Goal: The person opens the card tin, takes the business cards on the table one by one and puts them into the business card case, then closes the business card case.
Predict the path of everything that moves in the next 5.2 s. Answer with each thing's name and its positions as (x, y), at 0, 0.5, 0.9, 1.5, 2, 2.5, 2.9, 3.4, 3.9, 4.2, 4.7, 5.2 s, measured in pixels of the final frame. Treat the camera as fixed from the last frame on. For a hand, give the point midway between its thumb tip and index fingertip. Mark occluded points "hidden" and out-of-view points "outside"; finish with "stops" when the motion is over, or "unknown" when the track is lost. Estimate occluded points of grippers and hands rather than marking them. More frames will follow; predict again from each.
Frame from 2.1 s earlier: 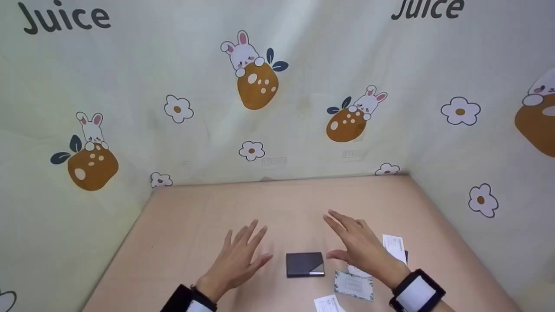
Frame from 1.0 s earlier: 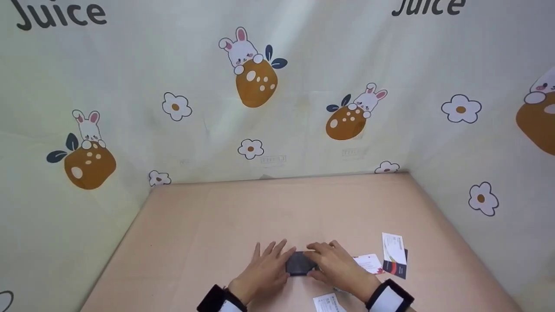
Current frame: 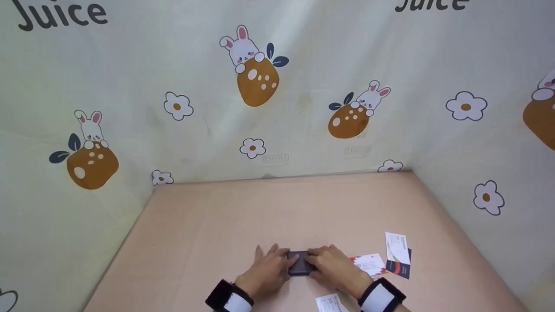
black and silver business card case: (303, 263) (302, 263) (302, 262) (301, 262) (301, 262) (304, 262) (306, 257) (306, 261) (307, 257) (307, 254) stops
left hand: (289, 268) (290, 269) (291, 268) (288, 264) (288, 265) (287, 262) (290, 252) (291, 246) (290, 231) (290, 231) (294, 243) (292, 252)
right hand: (303, 269) (303, 268) (304, 268) (305, 267) (304, 264) (304, 257) (305, 243) (313, 240) (317, 240) (313, 242) stops

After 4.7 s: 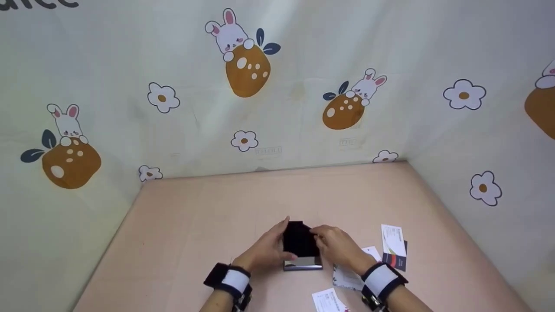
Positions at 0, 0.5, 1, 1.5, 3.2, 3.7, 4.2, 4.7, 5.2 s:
white business card: (326, 302) (326, 302) (326, 302) (326, 302) hidden hidden (323, 299) (315, 274) (308, 251)
right hand: (309, 236) (308, 239) (311, 240) (311, 257) unknown

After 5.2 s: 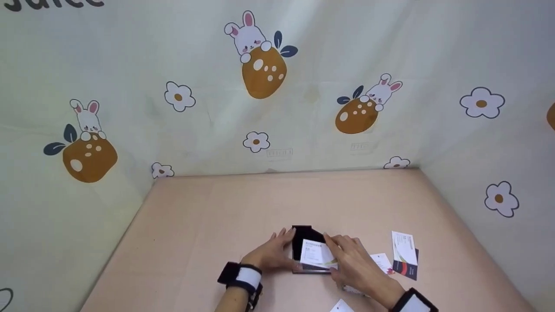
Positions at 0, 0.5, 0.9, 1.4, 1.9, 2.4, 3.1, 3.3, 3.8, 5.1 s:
white business card: (317, 254) (312, 244) (311, 242) (309, 245) (309, 247) (308, 254) stops
right hand: (324, 254) (317, 243) (315, 246) (313, 252) (312, 251) (316, 266) (313, 265) (311, 271) (316, 307) outside

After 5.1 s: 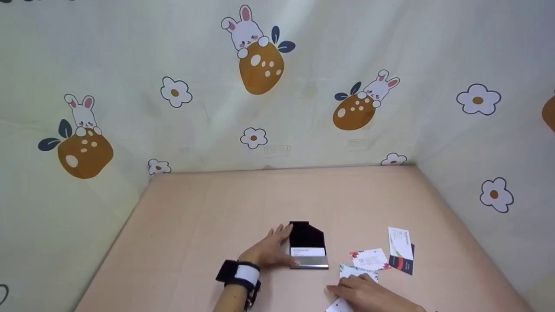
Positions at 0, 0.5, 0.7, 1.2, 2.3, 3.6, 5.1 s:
business card with red flowers: (339, 306) (340, 308) (338, 308) (328, 307) (316, 269) (307, 245) (304, 249)
right hand: (328, 310) outside outside outside (321, 269) (311, 244) (308, 254)

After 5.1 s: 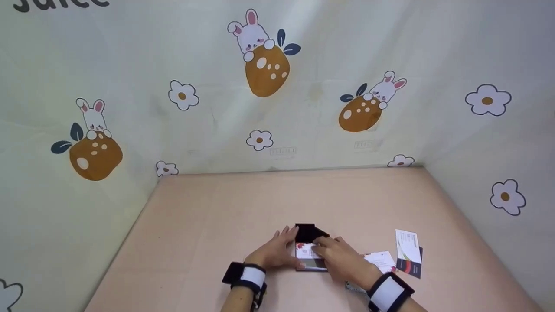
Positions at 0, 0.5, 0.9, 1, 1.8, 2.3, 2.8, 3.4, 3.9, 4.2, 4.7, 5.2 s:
business card with green leafy border: (355, 287) (355, 287) (355, 287) (355, 287) (355, 287) (365, 281) (365, 282) (365, 282) (356, 270) (348, 262) (336, 250) (318, 244)
right hand: (314, 256) (315, 263) (321, 255) (328, 253) (364, 281) (371, 286) (371, 285) (369, 285) (363, 273) (354, 263) (341, 251) (324, 245)

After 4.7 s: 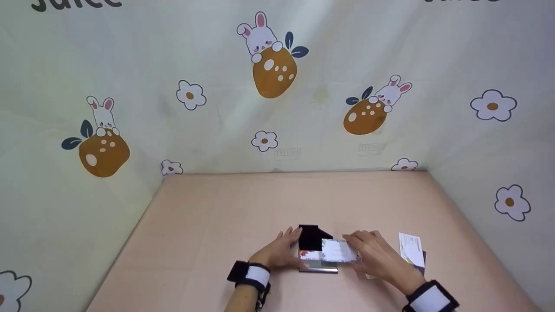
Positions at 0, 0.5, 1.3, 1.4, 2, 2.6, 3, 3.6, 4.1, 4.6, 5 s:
business card with green leafy border: (340, 250) (322, 244) (317, 246) (317, 247) (316, 249) (312, 249) (312, 253) (311, 256) (316, 255) stops
right hand: (344, 253) (328, 247) (322, 252) (321, 253) (319, 254) (310, 257) (309, 266) (309, 269) (322, 269) (347, 275) (366, 274)

